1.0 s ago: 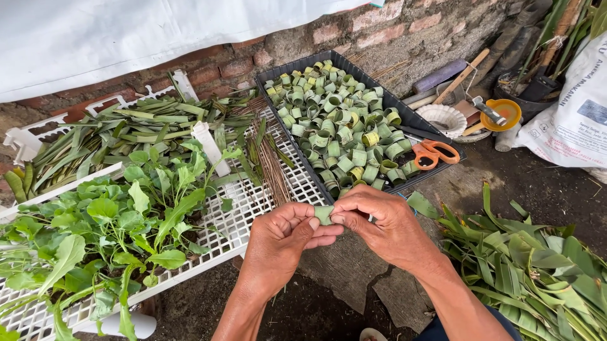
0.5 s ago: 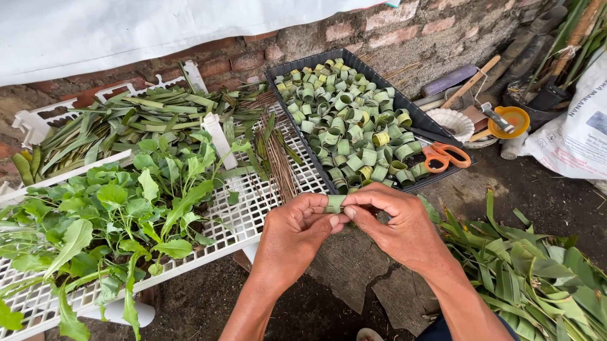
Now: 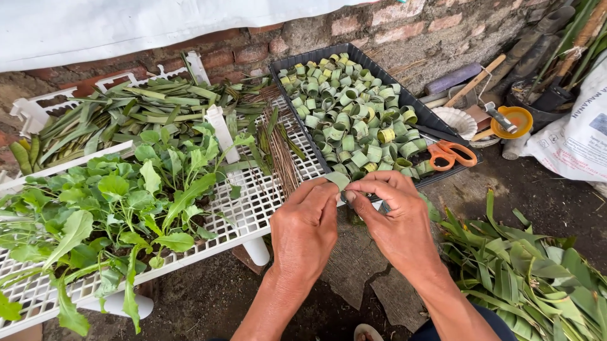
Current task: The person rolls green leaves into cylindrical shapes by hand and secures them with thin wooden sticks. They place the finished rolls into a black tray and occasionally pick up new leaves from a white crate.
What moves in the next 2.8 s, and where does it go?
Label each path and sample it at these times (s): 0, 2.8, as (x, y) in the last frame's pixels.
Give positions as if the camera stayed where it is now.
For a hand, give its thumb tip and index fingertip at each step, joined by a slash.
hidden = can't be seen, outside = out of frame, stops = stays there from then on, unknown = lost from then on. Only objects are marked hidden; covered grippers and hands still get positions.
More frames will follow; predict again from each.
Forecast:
left hand: (332, 195)/(340, 190) (254, 203)/(259, 198)

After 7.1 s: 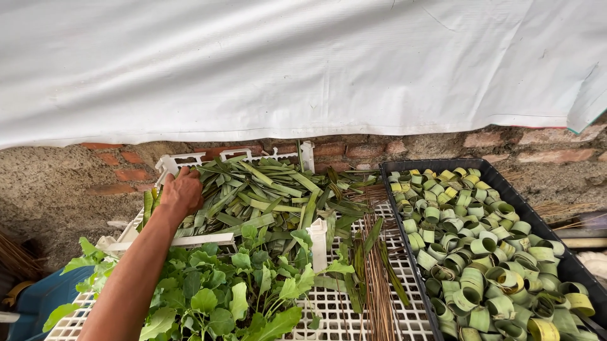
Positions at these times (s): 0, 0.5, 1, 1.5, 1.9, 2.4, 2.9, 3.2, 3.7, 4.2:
bunch of yellow-green leaf strips: (151, 203) (194, 180) (253, 168) outside outside outside outside outside outside outside
left hand: (198, 198)/(195, 196) (176, 187)/(174, 186) (236, 199)/(248, 207) outside outside outside outside outside outside outside

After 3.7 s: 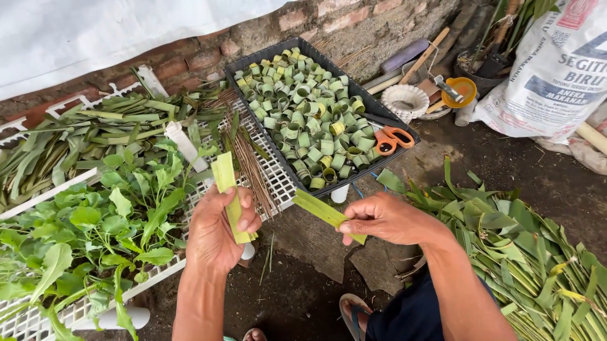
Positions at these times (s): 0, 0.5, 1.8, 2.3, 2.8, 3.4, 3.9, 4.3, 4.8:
bunch of yellow-green leaf strips: (231, 198) (249, 193) (250, 197) (271, 207) (240, 199) (240, 203) (246, 201) (235, 198) (244, 201)
flat yellow-green leaf strip: (328, 216) (316, 244) (313, 272) stops
yellow-green leaf strip: hidden hidden (282, 196) (298, 208) (275, 207) (283, 208) (280, 209) (270, 202) (272, 199)
left hand: (232, 189)/(238, 176) (257, 194)/(266, 176) (273, 201)/(281, 206) (296, 220)/(299, 219) (266, 206)/(250, 178) (268, 200)/(286, 201) (283, 209)/(284, 208) (269, 202)/(270, 200) (273, 205)/(271, 195)
right hand: (345, 231)/(344, 239) (340, 253)/(335, 260) (300, 181)/(294, 159) (306, 183)/(298, 174) (284, 214)/(280, 204) (295, 207)/(287, 197) (291, 212)/(283, 197) (290, 211)/(279, 190) (286, 215)/(279, 202)

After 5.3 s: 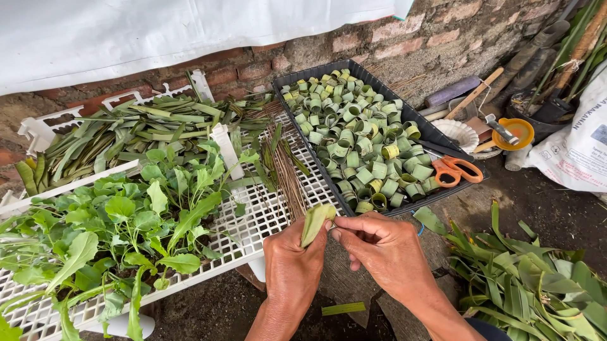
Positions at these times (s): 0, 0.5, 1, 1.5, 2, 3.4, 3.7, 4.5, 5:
bunch of yellow-green leaf strips: (312, 225) (317, 230) (296, 219) (316, 229) (300, 216) (362, 242) (349, 233) (389, 265) (406, 263)
yellow-green leaf strip: (328, 212) (333, 218) (327, 214) (338, 218) (343, 228) (349, 214) (355, 209) (383, 213) (409, 220)
thin wooden stick: (333, 225) (335, 229) (331, 229) hidden hidden hidden hidden (375, 294) (402, 288)
left hand: (330, 222)/(334, 216) (329, 228)/(340, 224) (327, 224)/(324, 210) (328, 229)/(342, 228) (336, 239)/(342, 229) (342, 232)/(353, 215) (343, 230)/(357, 216) (395, 237)/(386, 214) (423, 241)/(411, 225)
right hand: (339, 237)/(334, 220) (337, 239)/(332, 227) (338, 232)/(332, 225) (345, 237)/(342, 233) (361, 238)/(347, 226) (359, 228)/(351, 218) (364, 223)/(359, 212) (379, 227)/(377, 234) (404, 234)/(398, 233)

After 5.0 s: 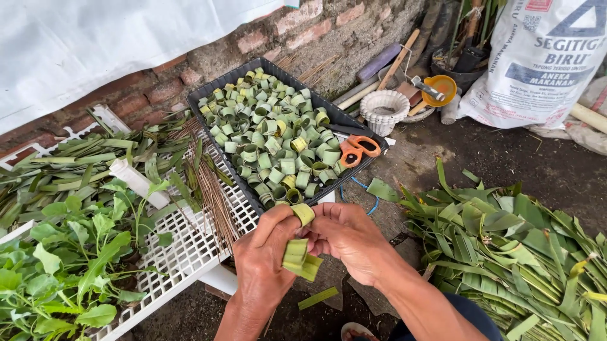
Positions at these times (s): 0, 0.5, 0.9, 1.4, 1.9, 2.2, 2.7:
bunch of yellow-green leaf strips: (300, 259) (248, 210) (259, 209) (273, 221) (288, 194) (251, 188) (234, 226)
yellow-green leaf strip: (303, 214) (281, 189) (289, 188) (296, 192) (306, 179) hidden hidden
thin wooden stick: (310, 280) (334, 267) (353, 257) (349, 252) (355, 238) (359, 230) hidden
left hand: (313, 233)/(299, 220) (281, 203)/(276, 195) (288, 198)/(284, 195) (297, 206)/(295, 201) (299, 191)/(296, 181) (281, 187)/(276, 176) (258, 225)/(267, 214)
right hand: (305, 227)/(299, 229) (357, 196)/(350, 181) (329, 200)/(317, 180) (309, 204)/(305, 206) (360, 175)/(348, 173) (351, 170)/(333, 161) (269, 220)/(276, 213)

